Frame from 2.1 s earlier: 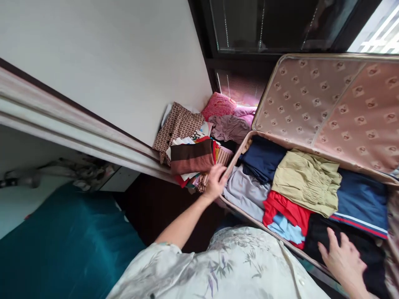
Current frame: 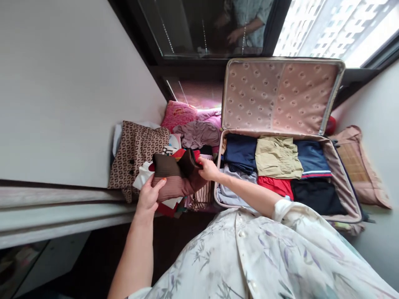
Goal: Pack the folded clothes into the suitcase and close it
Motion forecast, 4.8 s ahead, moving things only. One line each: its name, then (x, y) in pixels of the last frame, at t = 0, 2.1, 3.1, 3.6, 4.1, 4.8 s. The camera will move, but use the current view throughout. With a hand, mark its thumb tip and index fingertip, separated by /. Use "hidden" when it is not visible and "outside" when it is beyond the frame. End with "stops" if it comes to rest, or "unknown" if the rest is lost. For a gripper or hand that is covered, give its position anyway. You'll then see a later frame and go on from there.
two-tone brown folded garment: (178, 176) (237, 191) (243, 188) stops
plain white folded garment: (148, 177) hidden (150, 188) (252, 168) (329, 207) (322, 191)
right hand: (201, 171)/(196, 164) (227, 179)/(222, 171) (174, 219)/(163, 197) (260, 171)/(258, 164) (339, 210)/(341, 202) (324, 192)/(322, 186)

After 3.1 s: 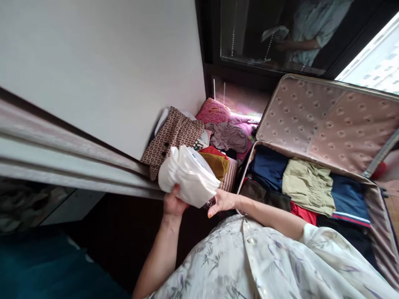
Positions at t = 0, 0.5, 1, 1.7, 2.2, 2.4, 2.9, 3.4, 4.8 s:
plain white folded garment: (188, 176) (293, 191) (376, 266) (363, 244) (367, 252) (378, 258) (377, 204) (336, 185) (344, 189)
white jersey with blue number 15: (201, 158) (201, 158) (201, 158) (201, 158) (201, 158) (201, 158) (201, 158) (201, 158) (206, 168)
left hand: (178, 182)/(180, 175) (251, 188)/(249, 182) (263, 158)/(257, 155) (258, 159)/(253, 158) (266, 163)/(261, 152) (267, 166)/(261, 155) (270, 180)/(267, 170) (261, 196)/(256, 192) (202, 171)/(205, 168)
right hand: (207, 213)/(195, 188) (302, 196)/(295, 187) (390, 273)/(390, 262) (369, 243)/(363, 235) (374, 254)/(368, 246) (387, 260)/(379, 251) (392, 208)/(378, 200) (364, 197)/(363, 192) (266, 205)/(259, 196)

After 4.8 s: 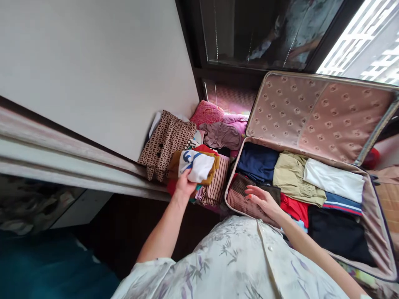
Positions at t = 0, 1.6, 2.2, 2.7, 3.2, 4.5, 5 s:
white jersey with blue number 15: (196, 165) (329, 209) (334, 210) (340, 215) stops
mustard yellow folded garment: (211, 166) (211, 166) (211, 166) (211, 166) (195, 167) (212, 166) (268, 158)
left hand: (193, 168)/(196, 166) (254, 200)/(253, 196) (279, 205)/(282, 201) (240, 182)/(241, 177) (180, 168)/(175, 170) (195, 176)/(192, 167) (249, 166)/(245, 150)
right hand: (250, 196)/(246, 189) (357, 218)/(353, 205) (315, 201)/(320, 191) (305, 197)/(310, 189) (281, 184)/(286, 173) (238, 168)/(242, 163) (282, 159)/(290, 150)

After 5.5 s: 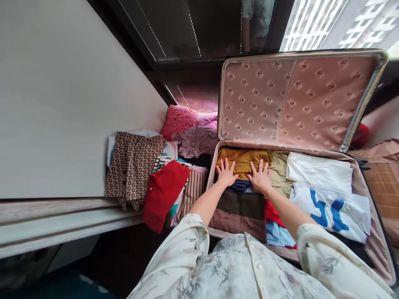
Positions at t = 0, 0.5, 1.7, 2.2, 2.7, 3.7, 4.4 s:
red buttoned folded garment: (165, 194) (165, 194) (167, 191) (167, 194) (170, 192) (248, 213) (269, 218)
left hand: (239, 176)/(234, 162) (237, 173)/(234, 163) (160, 219)/(153, 212) (153, 214)/(154, 213) (154, 214)/(153, 212) (223, 212)/(221, 212) (248, 222)/(243, 212)
right hand: (248, 176)/(252, 163) (261, 167)/(259, 168) (201, 189)/(199, 180) unknown

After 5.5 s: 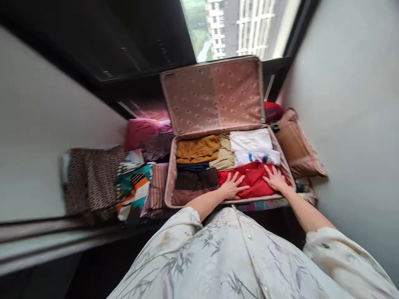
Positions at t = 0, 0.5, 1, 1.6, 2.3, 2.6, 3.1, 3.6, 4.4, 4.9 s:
red buttoned folded garment: (252, 180) (258, 182) (200, 191) stops
teal, orange and white patterned garment: (134, 191) (134, 191) (127, 195) (125, 194) (133, 200) (141, 192) (144, 191) (146, 191) (138, 197) (140, 195)
left hand: (240, 200)/(250, 188) (230, 188)/(233, 182) (132, 200)/(133, 203) (147, 206)/(150, 208) (158, 211)/(162, 210) (151, 222)/(138, 213) (162, 222)/(164, 217) (130, 224)/(132, 225) (114, 213)/(116, 214) (141, 216)/(139, 213)
right hand: (265, 177)/(267, 167) (268, 184)/(272, 173) (227, 184)/(226, 175) (152, 178)/(141, 172) unknown

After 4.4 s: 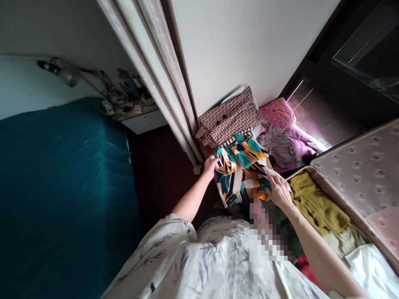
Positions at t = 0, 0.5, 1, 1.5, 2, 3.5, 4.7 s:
left hand: (221, 158)/(219, 158) (230, 186)/(232, 182) (226, 163)/(223, 165) (219, 158)/(218, 156) (221, 168)/(220, 166) (222, 194)/(215, 186) (225, 190)/(223, 191)
right hand: (268, 186)/(265, 175) (275, 185)/(272, 181) (240, 168)/(239, 165) (241, 155)/(242, 157) (260, 168)/(262, 169) (276, 179)/(274, 176) (273, 176)/(278, 165)

